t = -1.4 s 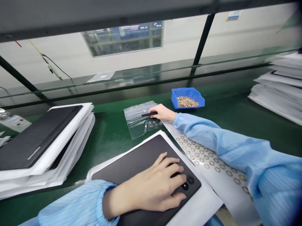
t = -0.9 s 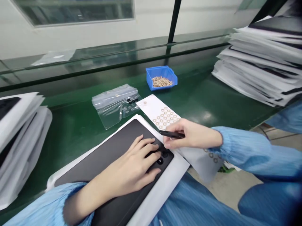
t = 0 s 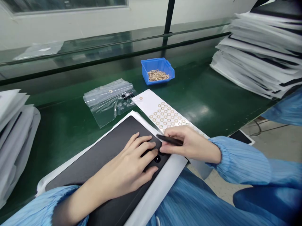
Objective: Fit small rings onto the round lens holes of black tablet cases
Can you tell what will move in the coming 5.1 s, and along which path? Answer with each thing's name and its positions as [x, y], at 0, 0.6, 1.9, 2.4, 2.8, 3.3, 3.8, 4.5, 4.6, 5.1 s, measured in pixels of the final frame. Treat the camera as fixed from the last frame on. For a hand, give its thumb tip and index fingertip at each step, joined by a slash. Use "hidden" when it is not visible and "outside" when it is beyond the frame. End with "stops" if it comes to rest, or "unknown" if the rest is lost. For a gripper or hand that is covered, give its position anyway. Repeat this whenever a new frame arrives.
black tweezers: [170, 140] [188, 134] [182, 132] [183, 130] [182, 130] [183, 130] [182, 129] [181, 129] [182, 128] [190, 118]
left hand: [155, 167]/[159, 154] [154, 167]/[165, 156] [155, 167]/[163, 158] [155, 166]/[164, 156] [154, 167]/[163, 157] [154, 168]/[162, 159] [154, 168]/[161, 161] stops
right hand: [161, 145]/[170, 148] [167, 142]/[170, 145] [163, 142]/[168, 147] [162, 145]/[164, 144] [162, 145]/[164, 145] [163, 145]/[164, 145] [162, 145]/[164, 145] [162, 145]/[164, 145] [162, 144]/[164, 144] [166, 136]/[169, 136]

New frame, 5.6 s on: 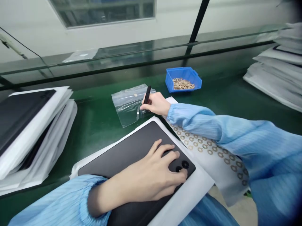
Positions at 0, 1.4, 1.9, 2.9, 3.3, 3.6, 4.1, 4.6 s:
black tweezers: [147, 97] [163, 112] [163, 119] [184, 95] [175, 102] [191, 83] [200, 101] [199, 102]
black tablet case on white sleeve: [134, 174] [134, 174] [148, 171] hidden hidden outside stops
left hand: [178, 181]/[185, 174] [147, 129]/[148, 121] [149, 128]/[148, 123] unknown
right hand: [140, 107]/[143, 107] [158, 118]/[159, 121] [159, 118]/[164, 122] [173, 99]/[176, 100] [166, 107]/[169, 107] [182, 83]/[180, 97] [187, 101]/[190, 105] [187, 104]/[193, 106]

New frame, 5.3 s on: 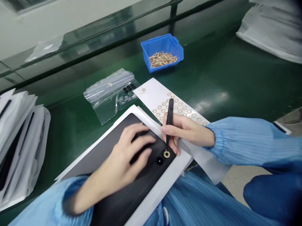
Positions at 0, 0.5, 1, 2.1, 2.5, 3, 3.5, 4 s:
black tweezers: [169, 124] [170, 122] [170, 122] [188, 124] [187, 125] [189, 127] [188, 129] [185, 116]
small gold adhesive ring: [167, 154] [165, 152] [166, 152] [168, 150] [167, 150] [166, 150] [166, 152] [170, 148]
left hand: [146, 147]/[156, 139] [151, 169]/[166, 163] [150, 169]/[166, 163] [155, 167]/[166, 152] [159, 168]/[168, 153] [165, 172]/[166, 154] [162, 173]/[165, 157] [160, 172]/[164, 156]
right hand: [160, 129]/[166, 131] [159, 129]/[165, 130] [159, 131]/[165, 130] [170, 138]/[173, 137] [170, 139]/[173, 138] [170, 141]/[172, 139] [170, 144]/[172, 141] [177, 125]/[180, 128]

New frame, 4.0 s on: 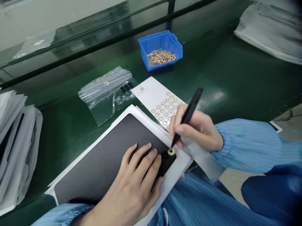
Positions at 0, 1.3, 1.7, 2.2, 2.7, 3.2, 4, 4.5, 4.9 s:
black tweezers: [187, 117] [118, 82] [118, 83] [120, 84] [116, 78] [169, 143] [169, 149] [197, 120] [192, 139]
left hand: [160, 175]/[164, 158] [122, 121]/[119, 110] [123, 123]/[120, 111] [123, 123]/[121, 111] [123, 122]/[120, 111] [122, 121]/[119, 111] [122, 121]/[119, 111] [156, 176]/[166, 157] [157, 172]/[168, 157]
right hand: [179, 128]/[181, 130] [117, 88]/[117, 87] [118, 88]/[117, 86] [119, 89]/[118, 86] [119, 84]/[120, 85] [165, 155]/[169, 158] [165, 154]/[175, 156] [177, 116]/[177, 139] [171, 146]/[176, 149]

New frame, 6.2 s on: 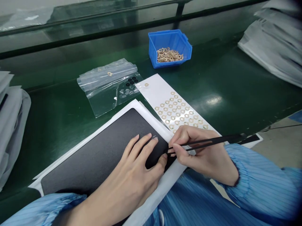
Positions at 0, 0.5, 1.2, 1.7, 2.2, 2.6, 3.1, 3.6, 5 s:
black tweezers: [205, 143] [203, 142] [202, 141] [199, 135] [200, 134] [200, 136] [202, 138] [194, 110] [108, 73]
left hand: [157, 170]/[165, 159] [157, 172]/[165, 160] [157, 170]/[165, 158] [157, 169]/[165, 158] [157, 169]/[167, 160] [157, 170]/[168, 162] [156, 170]/[170, 166] [155, 172]/[168, 165] [149, 155]/[149, 145]
right hand: [173, 146]/[182, 151] [173, 146]/[184, 151] [174, 146]/[183, 152] [173, 148]/[175, 147] [173, 149]/[175, 148] [171, 152]/[174, 147] [175, 153]/[176, 148] [171, 128]/[175, 127] [101, 84]/[110, 85]

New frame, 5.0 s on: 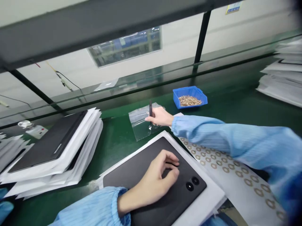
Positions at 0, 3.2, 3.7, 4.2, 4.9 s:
black tweezers: [151, 113] hidden [180, 127] [211, 110] [212, 115]
black tablet case on white sleeve: [151, 185] hidden [48, 139] [29, 159] [29, 159]

